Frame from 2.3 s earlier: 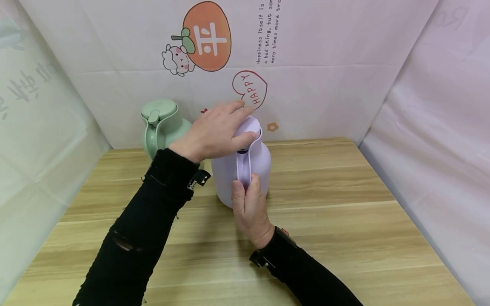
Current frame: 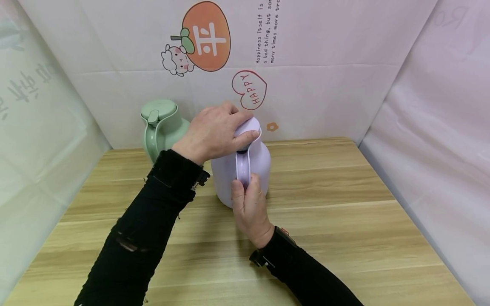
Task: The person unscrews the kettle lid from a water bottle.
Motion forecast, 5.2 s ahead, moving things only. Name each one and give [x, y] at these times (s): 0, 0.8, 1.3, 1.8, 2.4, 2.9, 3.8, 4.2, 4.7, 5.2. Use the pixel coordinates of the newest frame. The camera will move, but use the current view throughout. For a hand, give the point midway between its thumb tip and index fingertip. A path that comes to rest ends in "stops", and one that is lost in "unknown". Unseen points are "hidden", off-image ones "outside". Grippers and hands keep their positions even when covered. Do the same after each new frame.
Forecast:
left hand: [259, 127] [257, 125] [256, 125] [253, 127] [248, 131] [246, 135] [253, 128] [257, 125] stops

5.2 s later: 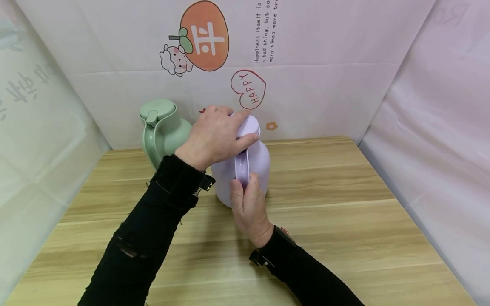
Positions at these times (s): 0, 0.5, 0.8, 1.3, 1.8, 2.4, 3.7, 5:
purple kettle: [240, 168] [241, 168] [241, 168] [241, 167] [243, 163] [252, 156] [279, 146] [289, 143]
purple and white kettle lid: [243, 126] [244, 125] [243, 122] [242, 115] [235, 102] [220, 108] [226, 149] [244, 165]
left hand: [257, 126] [255, 125] [254, 122] [251, 106] [234, 89] [215, 96] [221, 147] [248, 167]
right hand: [242, 179] [242, 180] [242, 180] [243, 179] [248, 175] [262, 165] [293, 151] [302, 145]

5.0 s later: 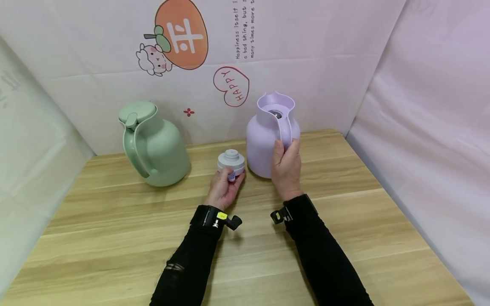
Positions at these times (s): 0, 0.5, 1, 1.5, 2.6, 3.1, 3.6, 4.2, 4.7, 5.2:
left hand: [235, 165] [241, 166] [243, 166] [242, 168] [244, 172] [244, 172] [244, 172] [243, 171] [239, 169] [232, 168]

